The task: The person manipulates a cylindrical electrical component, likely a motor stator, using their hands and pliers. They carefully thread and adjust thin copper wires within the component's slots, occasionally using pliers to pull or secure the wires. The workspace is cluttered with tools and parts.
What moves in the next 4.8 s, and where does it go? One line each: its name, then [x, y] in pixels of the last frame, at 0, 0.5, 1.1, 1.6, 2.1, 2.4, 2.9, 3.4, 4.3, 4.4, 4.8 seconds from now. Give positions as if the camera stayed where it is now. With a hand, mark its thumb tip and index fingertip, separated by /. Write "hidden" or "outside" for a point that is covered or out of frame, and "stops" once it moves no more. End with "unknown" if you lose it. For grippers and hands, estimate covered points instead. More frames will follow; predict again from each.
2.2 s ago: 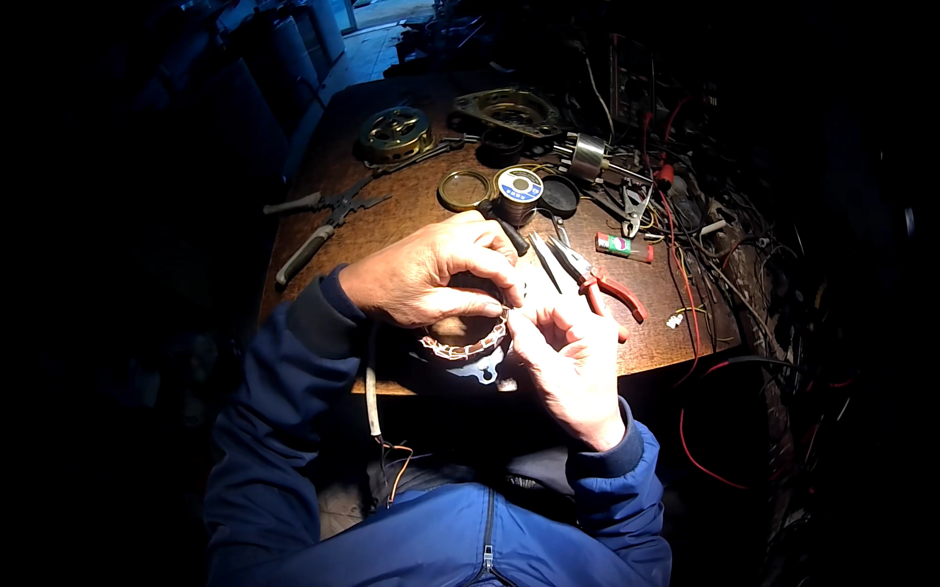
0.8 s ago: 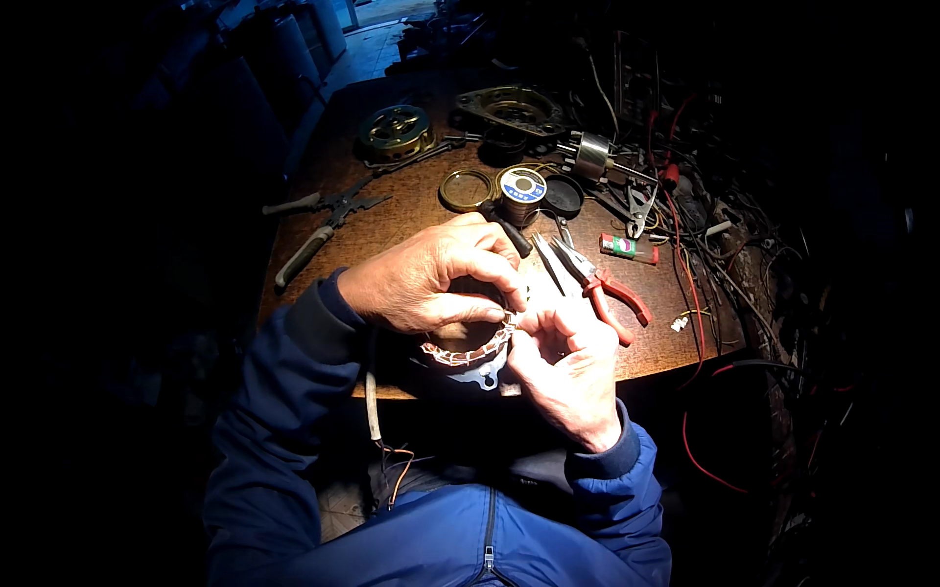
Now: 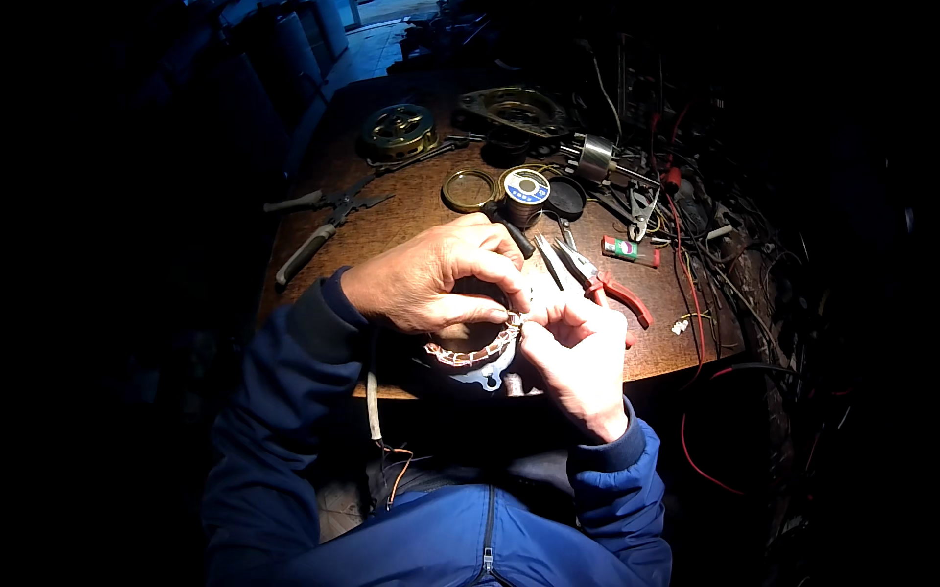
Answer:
left hand: [502, 326]/[522, 309] [500, 325]/[521, 309] [498, 332]/[521, 310] [505, 335]/[522, 312] [510, 323]/[524, 308] [510, 321]/[526, 306] [510, 323]/[524, 307] [499, 337]/[519, 310] [497, 347]/[516, 311] [500, 350]/[518, 311] [511, 334]/[520, 312]
right hand: [518, 328]/[522, 330] [521, 333]/[523, 320] [525, 331]/[527, 310] [523, 329]/[524, 307] [531, 328]/[535, 310] [521, 338]/[524, 319] [532, 326]/[537, 307] [529, 322]/[527, 308] [532, 318]/[527, 301] [531, 317]/[528, 297] [531, 308]/[525, 297]

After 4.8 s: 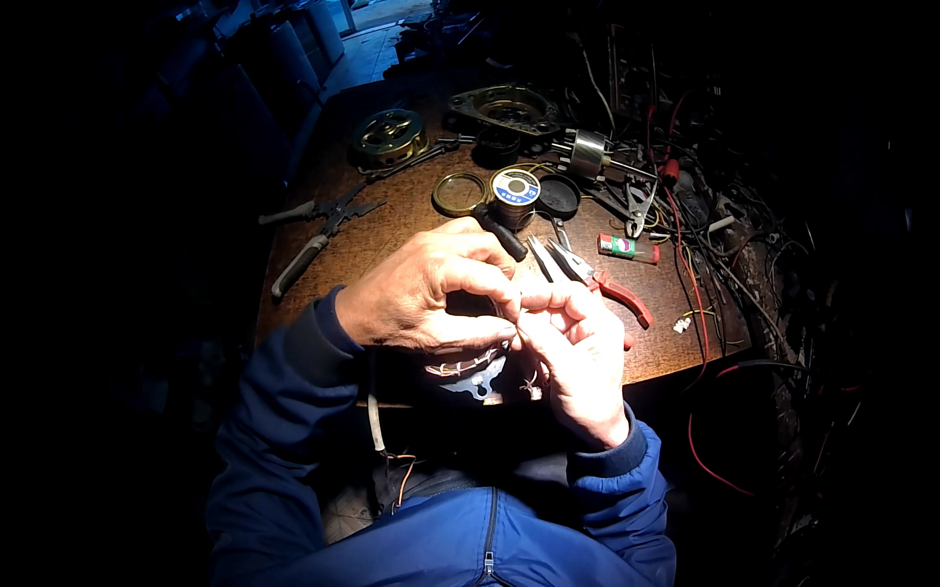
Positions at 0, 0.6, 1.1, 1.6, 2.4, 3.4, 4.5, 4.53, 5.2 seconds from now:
thin white binding string: [520, 335] [515, 332] [510, 334] [505, 334] [508, 336] [508, 354] [519, 328] [519, 328] [541, 337]
left hand: [503, 341]/[512, 317] [480, 319]/[510, 316] [479, 318]/[511, 316] [480, 341]/[508, 316] [495, 332]/[512, 316] [497, 334]/[513, 315] [487, 333]/[512, 316] [486, 333]/[511, 316] [478, 332]/[509, 317]
right hand: [522, 313]/[518, 302] [521, 340]/[519, 322] [516, 341]/[521, 319] [511, 344]/[508, 335] [511, 347]/[514, 328] [513, 327]/[510, 329] [540, 336]/[533, 322] [540, 336]/[532, 322] [558, 332]/[549, 335]

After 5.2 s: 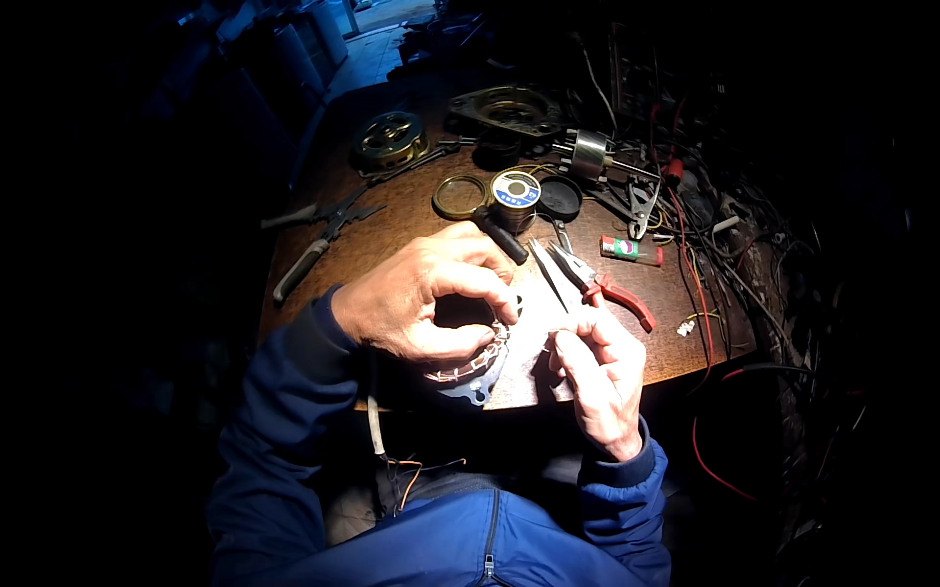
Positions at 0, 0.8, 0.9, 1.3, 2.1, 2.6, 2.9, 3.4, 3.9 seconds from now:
thin white binding string: [540, 340] [544, 322] [540, 341] [547, 315] [501, 331] [504, 329] [508, 326] stops
right hand: [559, 336]/[549, 339] [583, 297]/[554, 309] [576, 301]/[560, 322] [599, 302]/[583, 302] [507, 342]/[508, 337] [511, 340]/[508, 334] [516, 336]/[515, 327] stops

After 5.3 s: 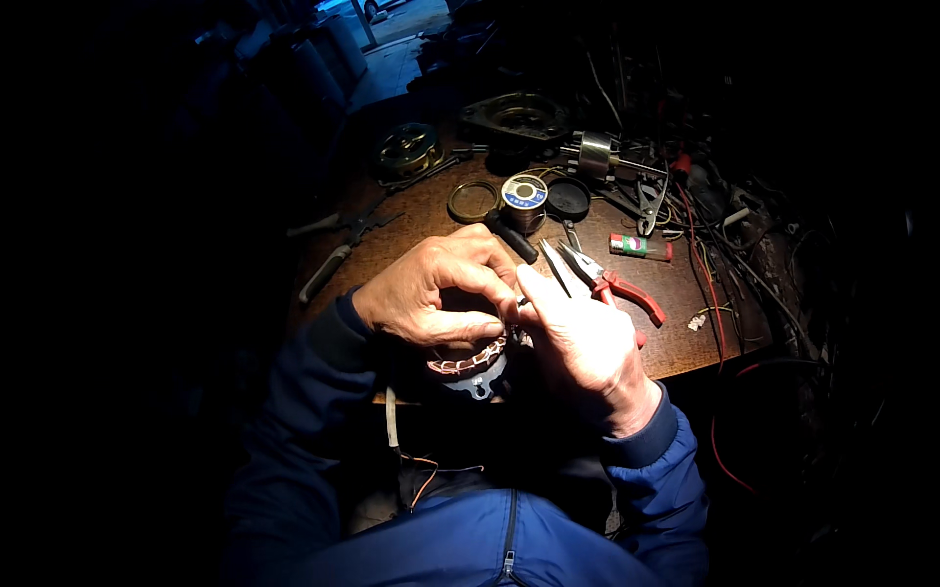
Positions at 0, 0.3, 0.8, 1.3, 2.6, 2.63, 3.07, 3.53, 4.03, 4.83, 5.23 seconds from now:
motor stator with copper windings: [466, 343] [460, 341] [463, 342] [462, 344] [459, 343] [458, 342] [452, 341] [443, 332] stops
thin white binding string: [515, 326] [510, 317] [514, 324] [509, 331] [505, 317] [506, 316] [500, 310] [487, 299] stops
left hand: [494, 331]/[512, 316] [487, 331]/[502, 307] [494, 326]/[510, 312] [495, 323]/[510, 312] [487, 325]/[501, 308] [485, 324]/[499, 307] [478, 320]/[495, 302] [460, 307]/[475, 291] stops
right hand: [539, 327]/[524, 269] [533, 325]/[516, 255] [535, 323]/[513, 250] [533, 322]/[504, 248] [516, 330]/[527, 260] [516, 330]/[526, 261] [512, 319]/[513, 260] [506, 305]/[497, 248] [502, 299]/[492, 236] [498, 295]/[488, 253] [501, 296]/[487, 265]

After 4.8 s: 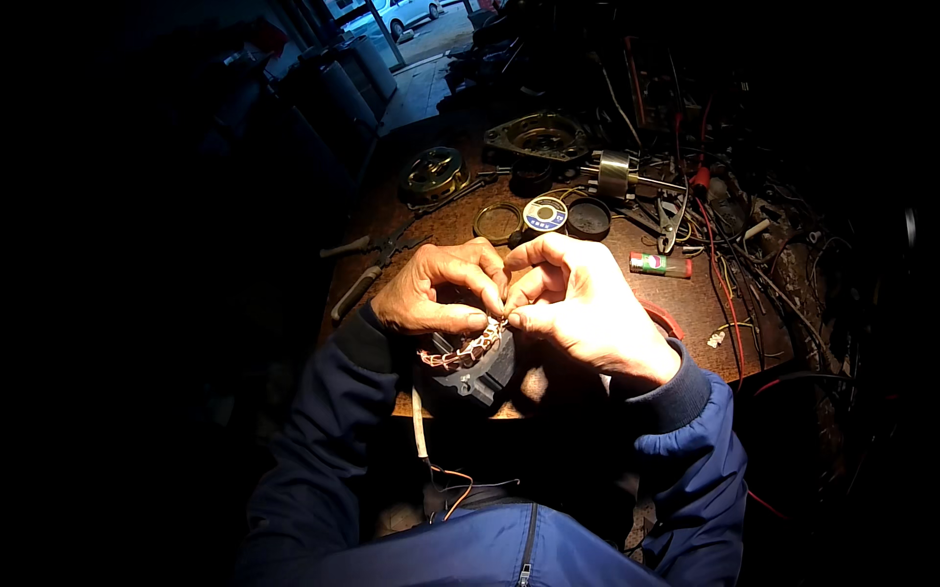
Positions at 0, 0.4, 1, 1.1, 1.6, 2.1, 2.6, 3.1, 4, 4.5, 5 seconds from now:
right hand: [517, 314]/[508, 274] [518, 316]/[507, 285] [513, 318]/[511, 283] [513, 317]/[513, 284] [513, 317]/[512, 287] [512, 325]/[511, 301] [521, 315]/[522, 298] [519, 321]/[522, 295] [513, 317]/[516, 294] [550, 330]/[550, 315] [523, 334]/[520, 323]

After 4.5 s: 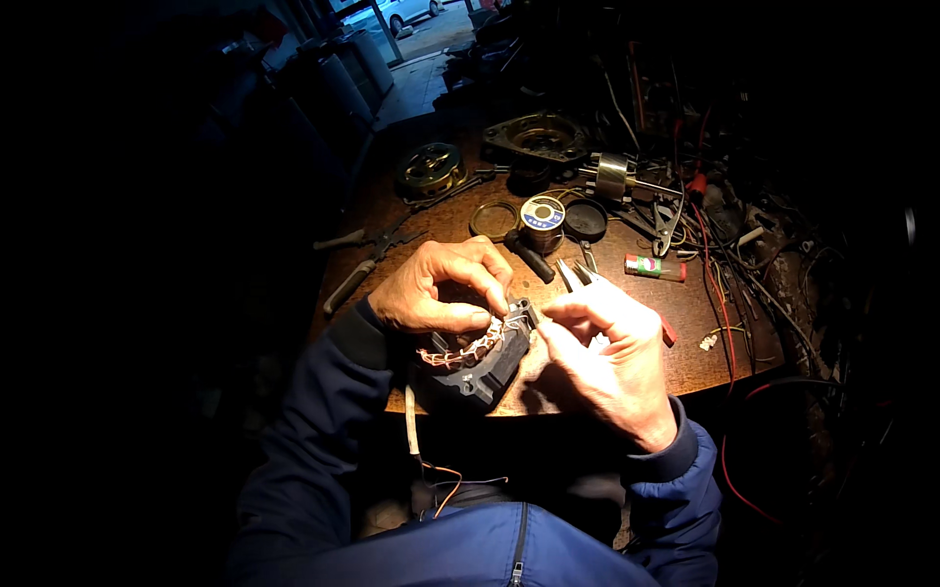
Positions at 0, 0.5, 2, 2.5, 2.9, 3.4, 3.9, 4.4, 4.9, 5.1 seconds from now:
motor stator with copper windings: [466, 349] [464, 349] [473, 354] [480, 356] [477, 356] [475, 353] [473, 351] [480, 356] stops
thin white binding string: [517, 318] [510, 320] [520, 330] [533, 332] [536, 329] [528, 327] [521, 329] [529, 329] stops
left hand: [483, 325]/[502, 315] [486, 327]/[503, 315] [500, 333]/[518, 319] [507, 341]/[525, 327] [504, 338]/[520, 325] [503, 337]/[517, 326] [497, 335]/[515, 322] [505, 336]/[523, 321] [513, 338]/[532, 321] [517, 338]/[534, 323]
right hand: [547, 329]/[548, 314] [520, 333]/[518, 321] [525, 336]/[526, 338] [541, 343]/[539, 334] [542, 342]/[539, 320] [535, 341]/[535, 333] [537, 343]/[533, 325] [553, 344]/[553, 338] stops

